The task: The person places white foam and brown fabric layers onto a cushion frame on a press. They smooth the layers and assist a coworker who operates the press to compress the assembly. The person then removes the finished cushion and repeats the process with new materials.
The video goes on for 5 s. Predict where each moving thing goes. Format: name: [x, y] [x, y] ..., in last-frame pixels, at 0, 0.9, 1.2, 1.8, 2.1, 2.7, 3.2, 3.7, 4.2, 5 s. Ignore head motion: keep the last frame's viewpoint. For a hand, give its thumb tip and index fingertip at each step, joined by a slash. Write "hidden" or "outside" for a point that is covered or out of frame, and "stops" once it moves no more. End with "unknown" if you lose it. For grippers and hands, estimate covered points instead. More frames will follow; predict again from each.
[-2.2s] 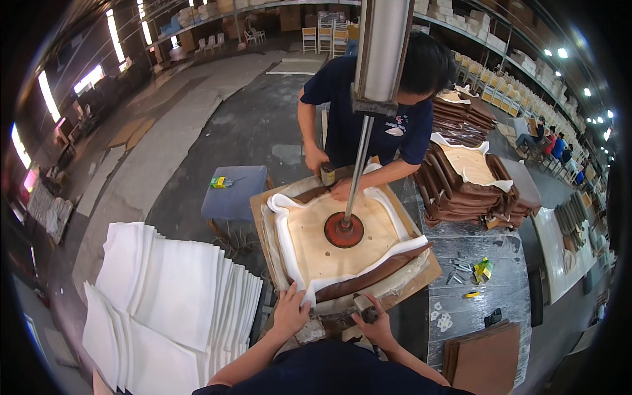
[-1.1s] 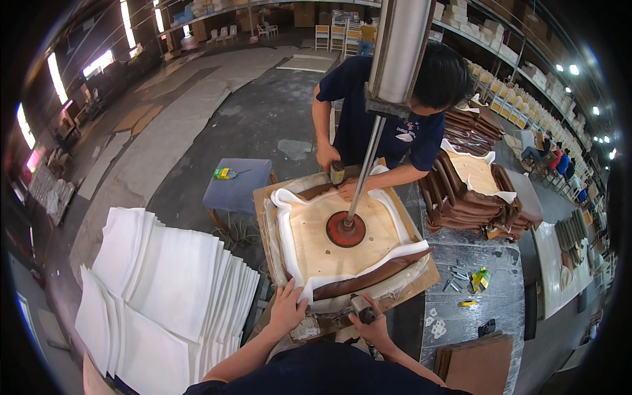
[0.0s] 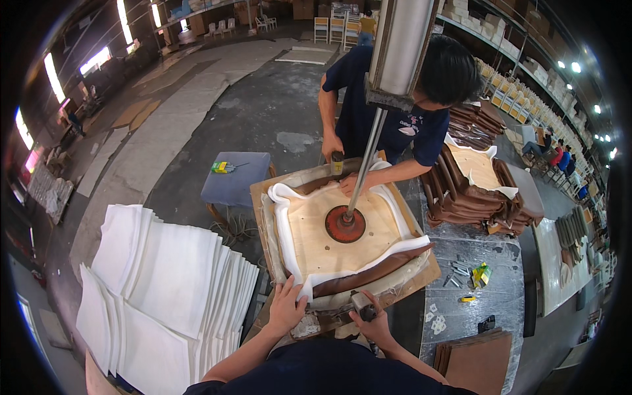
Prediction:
grey pneumatic staple gun: [363, 307] [364, 307] [364, 307] [364, 308] [363, 307] [383, 302] [376, 323] [345, 331] [358, 320] [370, 320]
right hand: [350, 314]/[360, 292] [351, 311]/[362, 290] [352, 311]/[362, 290] [351, 312]/[362, 291] [350, 311]/[363, 290] [372, 307]/[385, 285] [358, 329]/[375, 304] [330, 337]/[345, 314] [343, 324]/[361, 305] [354, 321]/[374, 306]

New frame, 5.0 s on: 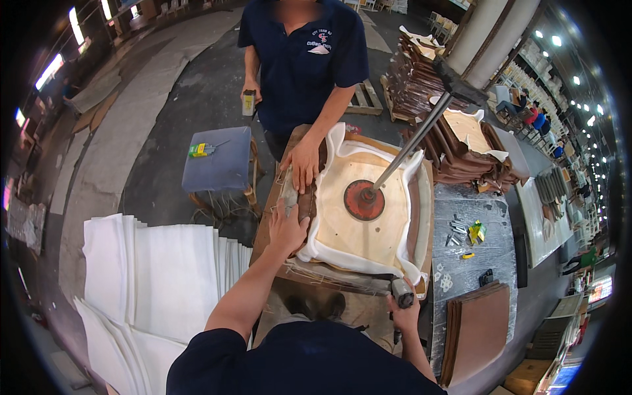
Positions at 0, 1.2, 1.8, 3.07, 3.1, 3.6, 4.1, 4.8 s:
grey pneumatic staple gun: [402, 293] [417, 283] [432, 264] [428, 263] [427, 262] [425, 251] [420, 254] [418, 267]
left hand: [307, 219]/[296, 205] [304, 231]/[305, 216] [310, 250]/[307, 238] [405, 256]/[398, 256] [405, 256]/[398, 256] [404, 259]/[397, 253] [401, 256]/[397, 255] [383, 273]/[374, 270]
right hand: [387, 297]/[402, 278] [405, 285]/[420, 266] [421, 269]/[429, 249] [420, 269]/[419, 262] [419, 267]/[419, 264] [416, 255]/[420, 259] [412, 258]/[413, 258] [408, 272]/[411, 256]

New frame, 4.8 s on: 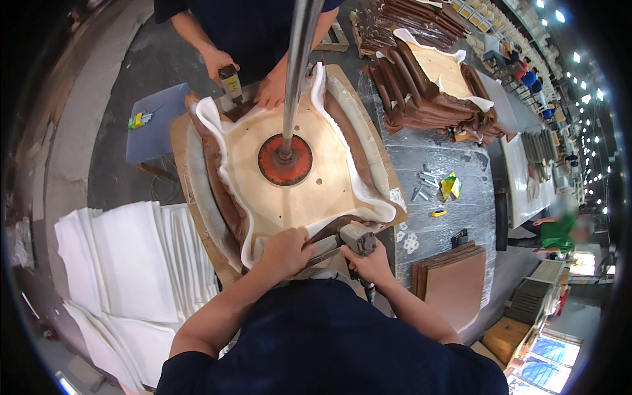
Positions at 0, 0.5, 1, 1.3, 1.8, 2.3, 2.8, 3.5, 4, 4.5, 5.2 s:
grey pneumatic staple gun: [357, 242] [359, 240] [323, 248] [320, 244] [349, 255] [362, 228] [356, 222] [355, 223] [351, 221] [347, 224] [343, 225]
left hand: [313, 248]/[304, 243] [292, 248]/[286, 245] [298, 241]/[295, 240] [298, 245]/[296, 243] [320, 235]/[314, 226] [338, 225]/[333, 220] [336, 224]/[331, 219] [329, 230]/[327, 221] [330, 227]/[322, 225] [326, 229]/[320, 225] [319, 230]/[315, 224]
right hand: [342, 249]/[350, 225] [343, 246]/[353, 225] [306, 255]/[312, 239] [302, 249]/[309, 245] [334, 257]/[338, 244] [347, 234]/[353, 232] [340, 227]/[350, 225] [340, 229]/[349, 229] [335, 229]/[346, 225] [331, 234]/[339, 231] [325, 235]/[335, 234]

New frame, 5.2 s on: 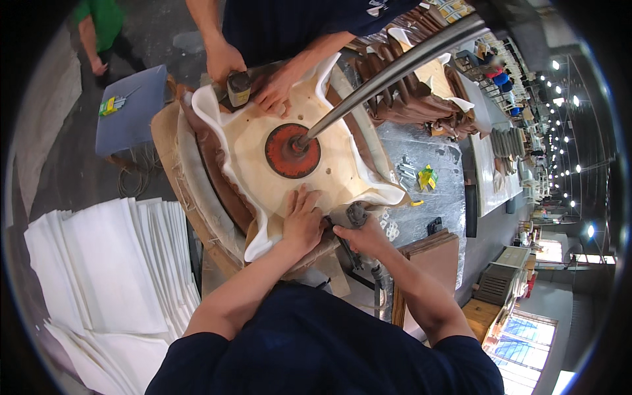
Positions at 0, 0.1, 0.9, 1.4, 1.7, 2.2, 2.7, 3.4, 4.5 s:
grey pneumatic staple gun: [351, 219] [352, 222] [349, 227] [344, 223] [346, 230] [337, 229] [373, 277] [386, 237] hidden
left hand: [323, 223]/[318, 218] [320, 227]/[316, 221] [317, 221]/[312, 197] [311, 220]/[310, 197] [315, 231]/[311, 195] [310, 229]/[310, 198] [331, 257]/[333, 228] [309, 255]/[313, 231] [249, 202]/[225, 186]
right hand: [335, 229]/[342, 228] [337, 232]/[342, 231] [334, 236]/[339, 235] [327, 233]/[335, 235] [330, 238]/[332, 236] [321, 240]/[325, 234] [363, 276]/[372, 265] [391, 221]/[393, 220] [381, 157]/[380, 151]

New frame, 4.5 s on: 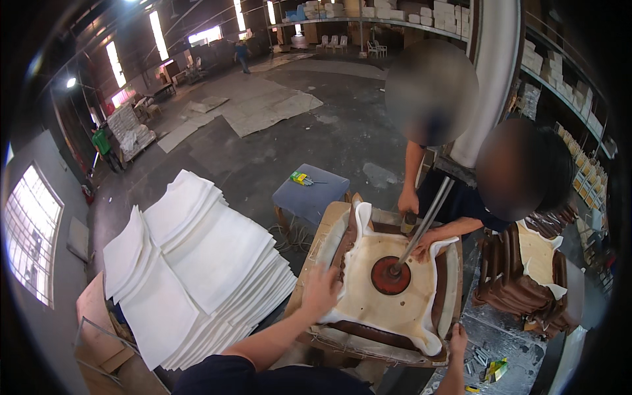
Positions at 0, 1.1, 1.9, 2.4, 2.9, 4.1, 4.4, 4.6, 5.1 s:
square padded cushion mold on a swivel board: [380, 283] [382, 284] [383, 282] [382, 284] [381, 287] [413, 298] [420, 300] stops
left hand: [341, 284]/[335, 265] [318, 274]/[307, 256] [317, 274]/[305, 255] [328, 275]/[307, 253] [326, 271]/[312, 252] [363, 367]/[373, 347] [374, 371]/[384, 355] [387, 374]/[393, 359] [380, 369]/[382, 352]
right hand: [456, 321]/[459, 317] [436, 314]/[447, 315] [434, 316]/[446, 313] [433, 318]/[445, 318] [430, 326]/[446, 319] outside outside stops

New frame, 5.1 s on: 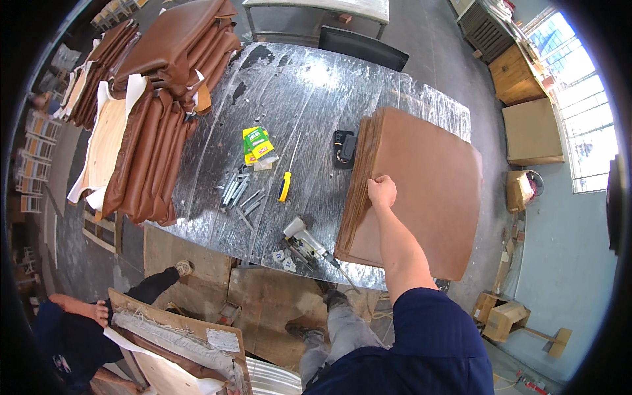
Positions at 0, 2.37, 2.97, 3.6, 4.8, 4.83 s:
square padded cushion mold on a swivel board: [178, 351] [180, 389] [179, 394] outside outside outside
brown leather-like fabric sheet: [423, 194] [309, 256] outside hidden hidden hidden
left hand: [251, 394]/[236, 387] [238, 362]/[212, 355] [231, 357]/[200, 354] [256, 388]/[234, 386] outside outside

